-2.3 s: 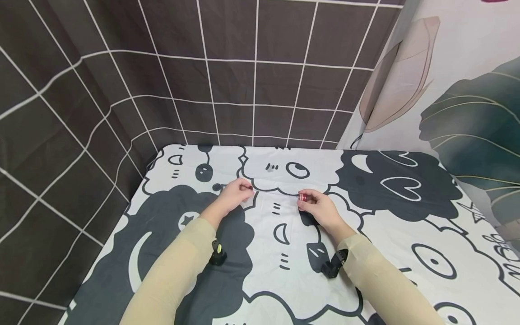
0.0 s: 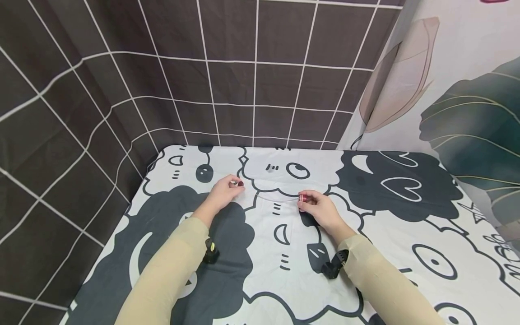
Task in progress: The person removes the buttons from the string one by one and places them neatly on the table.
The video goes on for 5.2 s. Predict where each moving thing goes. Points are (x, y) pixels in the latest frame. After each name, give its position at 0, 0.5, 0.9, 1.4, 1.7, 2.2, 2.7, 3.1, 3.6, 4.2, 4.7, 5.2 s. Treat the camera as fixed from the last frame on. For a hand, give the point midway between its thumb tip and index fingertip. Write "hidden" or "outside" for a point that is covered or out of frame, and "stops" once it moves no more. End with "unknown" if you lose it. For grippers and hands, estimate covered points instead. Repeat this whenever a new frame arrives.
left hand: (245, 185) (241, 185) (241, 186) (238, 186) (237, 186) (234, 185) (233, 187) (234, 187) (236, 188) (236, 187) (236, 184) (243, 180)

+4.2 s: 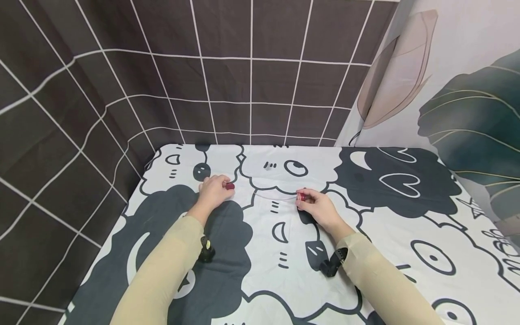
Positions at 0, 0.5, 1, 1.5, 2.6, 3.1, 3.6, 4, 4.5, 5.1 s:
left hand: (233, 186) (233, 183) (240, 178) (254, 182) (270, 186) (276, 187) (280, 190) (284, 193) (286, 193) (292, 194)

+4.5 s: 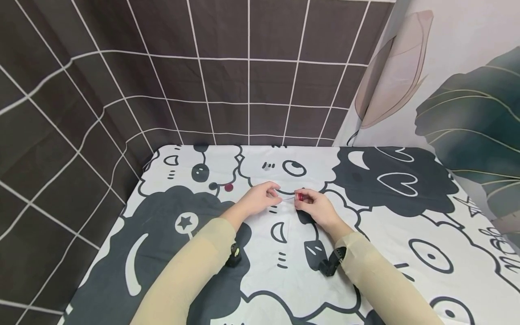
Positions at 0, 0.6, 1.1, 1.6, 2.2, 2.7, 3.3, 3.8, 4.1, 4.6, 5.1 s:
left hand: (285, 193) (290, 194) (295, 195) (297, 197) (296, 197) (295, 198) (294, 199) (292, 198) (290, 198) (288, 199) (285, 198)

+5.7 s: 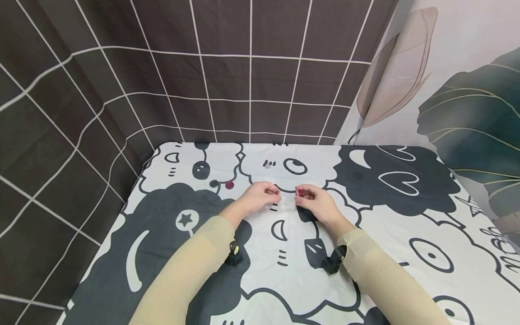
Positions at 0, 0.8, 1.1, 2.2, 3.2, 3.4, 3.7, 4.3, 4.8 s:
pale translucent button: (279, 193) (274, 192) (273, 191) (267, 191) (260, 189) (258, 188) (258, 188) (254, 187) (251, 187)
left hand: (284, 196) (280, 195) (278, 195) (271, 193) (263, 190) (262, 190) (261, 189) (257, 188) (255, 187)

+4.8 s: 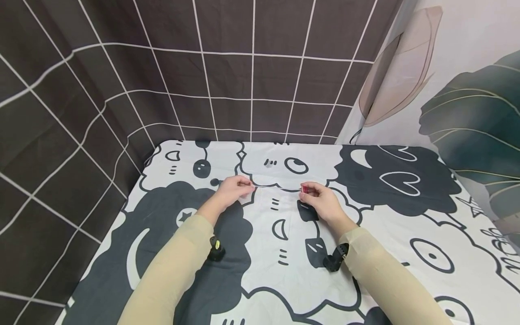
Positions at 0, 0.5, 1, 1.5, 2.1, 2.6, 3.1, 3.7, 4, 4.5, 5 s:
pale translucent button: (252, 186) (250, 184) (247, 180) (245, 178) (243, 176) (243, 176) (245, 181) hidden hidden hidden hidden
left hand: (256, 187) (254, 186) (251, 180) (247, 177) (245, 175) (244, 175) (247, 181) stops

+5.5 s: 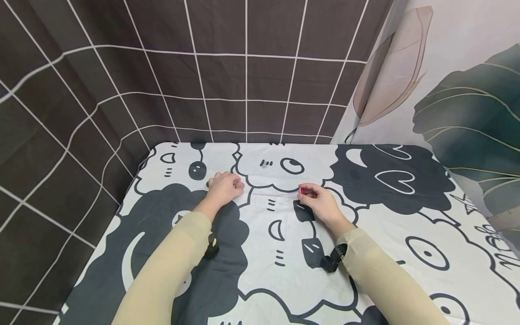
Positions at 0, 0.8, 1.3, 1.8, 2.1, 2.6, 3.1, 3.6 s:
left hand: (243, 186) (246, 185) (252, 185) (255, 185) (257, 185) (259, 186) (264, 186) (268, 186)

